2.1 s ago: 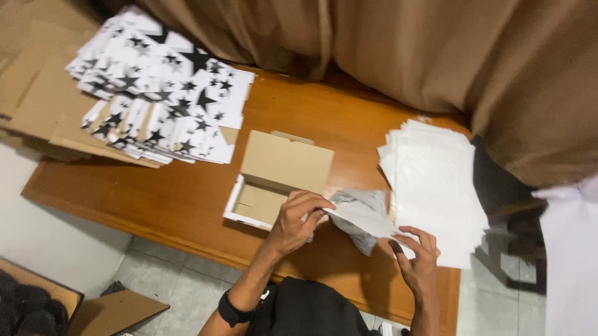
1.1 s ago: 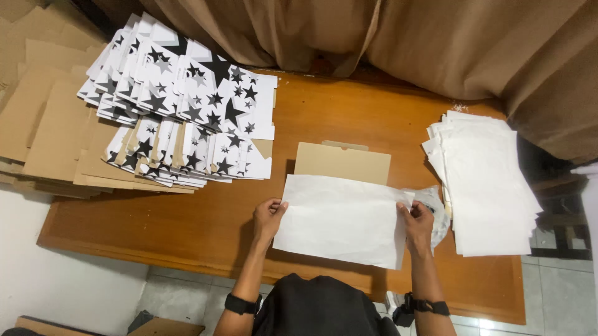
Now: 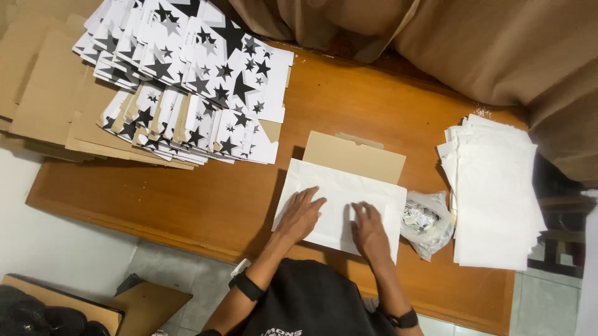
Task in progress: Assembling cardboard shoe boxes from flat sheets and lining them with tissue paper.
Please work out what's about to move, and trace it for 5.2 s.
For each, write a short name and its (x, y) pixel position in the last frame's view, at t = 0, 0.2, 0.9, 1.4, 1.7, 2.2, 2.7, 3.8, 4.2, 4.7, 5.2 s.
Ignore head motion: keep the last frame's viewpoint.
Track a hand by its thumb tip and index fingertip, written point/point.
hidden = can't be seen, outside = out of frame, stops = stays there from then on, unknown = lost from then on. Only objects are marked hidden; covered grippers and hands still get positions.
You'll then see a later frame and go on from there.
star-patterned cardboard shoe box: (353, 162) (353, 162) (353, 162) (353, 162) (353, 162) (353, 162) (353, 162) (353, 162) (353, 162) (345, 189) (347, 207)
white tissue paper sheet: (340, 207) (339, 208) (336, 214) (335, 214) (354, 214) (336, 213) stops
small silica gel packet: hidden hidden hidden hidden hidden hidden hidden (403, 211) (345, 207) (325, 196) hidden
left hand: (319, 214)/(324, 198) (321, 222)/(327, 198) (322, 223)/(328, 190) (315, 212)/(328, 192) (351, 209)/(349, 198) (412, 234)/(410, 223) (413, 219)/(412, 209) (398, 205)/(399, 208) (341, 205)/(341, 204) (302, 166)/(291, 158) (291, 162)/(302, 161)
right hand: (353, 225)/(357, 204) (350, 223)/(349, 203) (348, 229)/(348, 196) (355, 221)/(350, 199) (379, 220)/(382, 206) (430, 245)/(431, 237) (428, 221)/(428, 209) (412, 217)/(415, 214) (351, 213)/(352, 207) (380, 197)/(394, 188) (428, 200)/(401, 190)

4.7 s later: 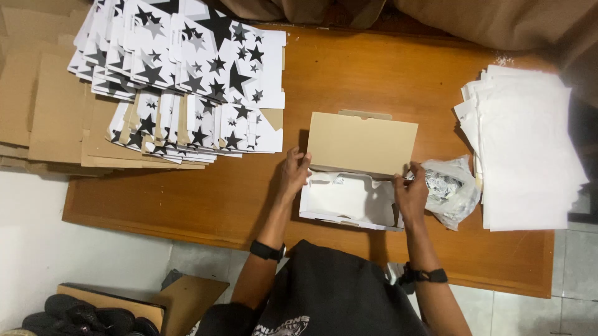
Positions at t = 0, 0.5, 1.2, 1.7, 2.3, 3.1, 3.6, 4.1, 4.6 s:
star-patterned cardboard shoe box: (356, 173) (359, 190) (365, 196) (364, 194) (365, 193) (364, 192) (367, 198) (354, 189) (336, 209)
left hand: (309, 155)/(298, 147) (297, 152)/(309, 149) (349, 224)/(347, 203) (347, 217)/(347, 204) (347, 218)/(347, 206) (352, 217)/(353, 212) (359, 227)/(354, 217) (381, 248)/(359, 219) (362, 242)/(319, 234)
right hand: (395, 175)/(409, 164) (448, 171)/(418, 164) (380, 224)/(406, 202) (374, 222)/(403, 203) (373, 223)/(388, 203) (367, 224)/(362, 215) (369, 223)/(370, 209) (395, 183)/(410, 163) (389, 231)/(375, 199)

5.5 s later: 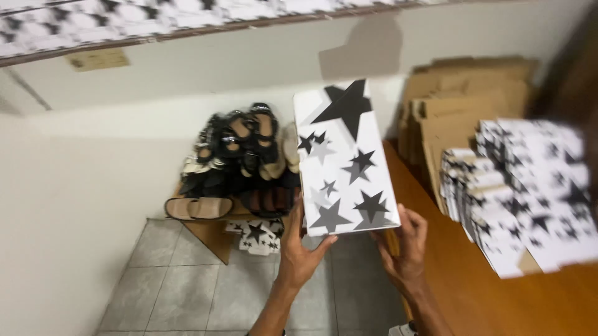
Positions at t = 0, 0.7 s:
star-patterned cardboard shoe box: (344, 157) (237, 4)
left hand: (336, 238)/(302, 194) (229, 108)/(195, 70)
right hand: (375, 234)/(399, 205) (280, 103)/(298, 60)

